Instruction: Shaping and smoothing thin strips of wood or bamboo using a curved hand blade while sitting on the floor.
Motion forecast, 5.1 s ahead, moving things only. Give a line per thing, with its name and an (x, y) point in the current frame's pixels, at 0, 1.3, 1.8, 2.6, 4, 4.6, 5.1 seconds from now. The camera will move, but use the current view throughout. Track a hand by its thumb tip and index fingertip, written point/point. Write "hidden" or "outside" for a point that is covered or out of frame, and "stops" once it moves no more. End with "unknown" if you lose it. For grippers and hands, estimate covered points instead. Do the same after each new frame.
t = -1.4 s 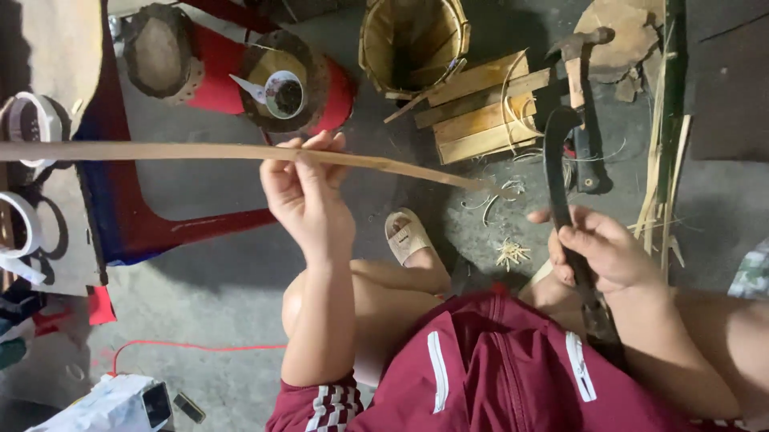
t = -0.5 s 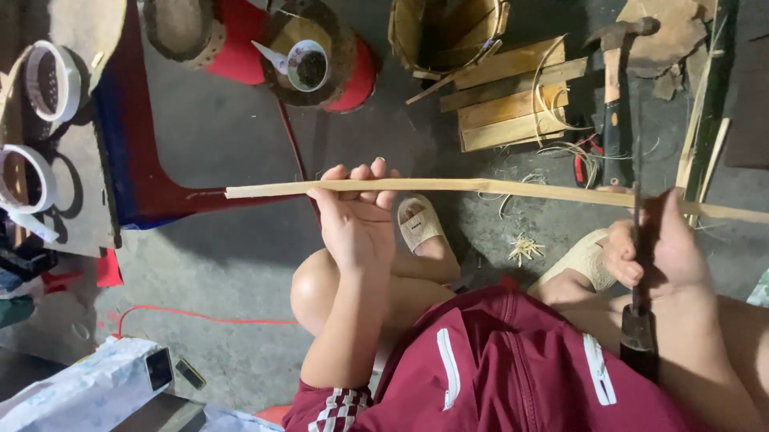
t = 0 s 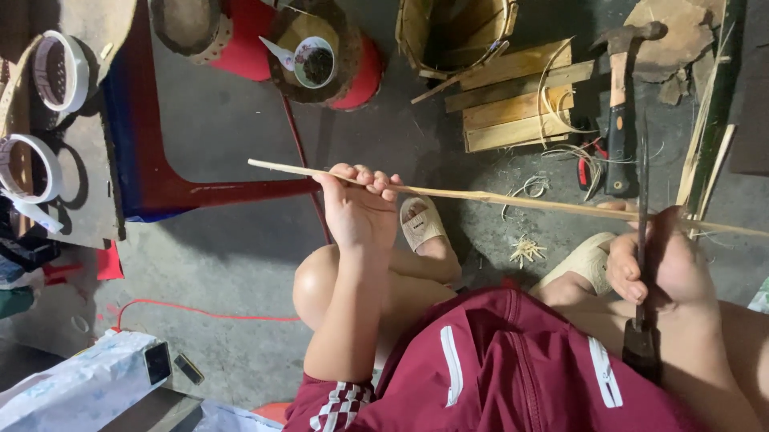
long thin bamboo strip: (499, 198) (470, 179) (452, 197) (471, 171) (461, 198) (487, 221) (465, 184)
curved black hand blade: (642, 246) (698, 229) (697, 228) (723, 223) (731, 229) (730, 320) (731, 242)
left hand: (313, 175)/(346, 176) (296, 168)/(320, 165) (272, 170)/(306, 177) (286, 162)/(310, 157) (239, 168)/(266, 175) (265, 167)/(302, 181) (233, 168)/(250, 165)
right hand: (654, 214)/(621, 250) (754, 202)/(677, 199) (736, 197)/(677, 205) (713, 204)/(701, 235) (711, 206)/(715, 232) (762, 229)/(735, 199) (738, 223)/(713, 193)

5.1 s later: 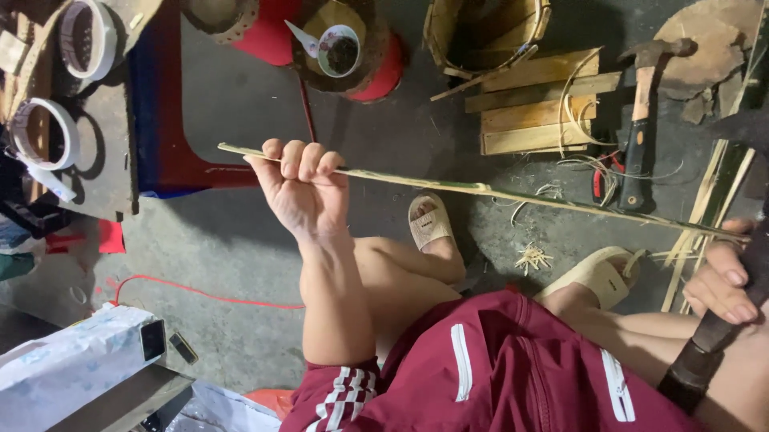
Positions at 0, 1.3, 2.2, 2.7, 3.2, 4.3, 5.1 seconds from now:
long thin bamboo strip: (483, 190) (509, 230) (632, 243) (630, 264) (609, 300) (569, 298) (581, 280)
curved black hand blade: (747, 270) outside (486, 290) (480, 293) (457, 319) (477, 302) (501, 288)
left hand: (247, 155)/(266, 153) (460, 241)/(466, 231) (474, 293)/(495, 291) (473, 335)/(485, 317) (472, 364)/(467, 352) (425, 359)/(411, 354) (427, 331)/(432, 319)
right hand: (755, 251)/(733, 220) outside/(719, 257) (514, 333)/(504, 355) (503, 334)/(491, 357) (484, 362)/(486, 381) (493, 359)/(492, 371) (519, 343)/(517, 262)

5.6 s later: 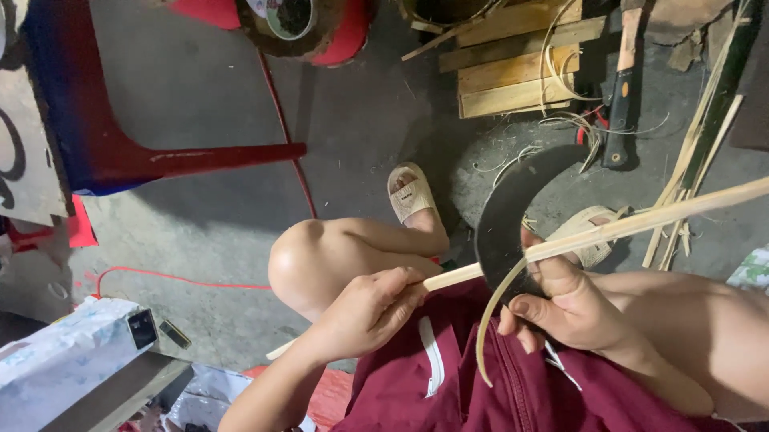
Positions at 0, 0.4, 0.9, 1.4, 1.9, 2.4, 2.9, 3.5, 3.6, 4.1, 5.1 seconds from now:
long thin bamboo strip: (547, 250) (541, 250) (534, 255) (514, 248) (500, 237) (503, 232) (506, 234) (576, 221) (577, 220) (555, 270) (460, 293)
curved black hand blade: (501, 252) (521, 245) (535, 245) (550, 236) (552, 229) (542, 224) (536, 226) (474, 252) (458, 259) (445, 285) (504, 257)
left hand: (414, 302)/(420, 294) (419, 286)/(424, 281) (406, 262)/(403, 267) (305, 215)/(313, 216) (108, 299)/(119, 298) (132, 326)/(82, 338) (337, 255)/(334, 212) (464, 271)/(465, 255) (458, 274)/(480, 259) (449, 337)/(463, 308) (385, 342)/(381, 343)
right hand: (517, 309)/(519, 229) (531, 301)/(531, 222) (541, 301)/(536, 219) (552, 293)/(534, 245) (552, 271)/(537, 235) (542, 266)/(525, 236) (540, 271)/(523, 238) (490, 290)/(482, 249) (483, 299)/(472, 220) (480, 331)/(459, 269) (523, 313)/(512, 246)

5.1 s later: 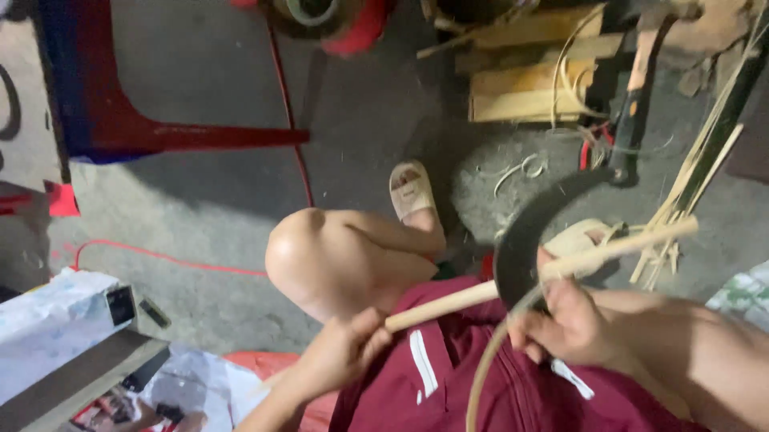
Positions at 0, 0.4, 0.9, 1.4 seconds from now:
long thin bamboo strip: (469, 296) (498, 277) (566, 271) (551, 299)
curved black hand blade: (517, 264) (496, 260) (459, 278) (447, 300)
left hand: (387, 339)/(383, 340) (423, 312)/(429, 300) (459, 325)/(465, 312) (470, 360)/(463, 323)
right hand: (532, 321)/(526, 253) (513, 316)/(517, 236) (489, 339)/(479, 251) (483, 355)/(469, 279)

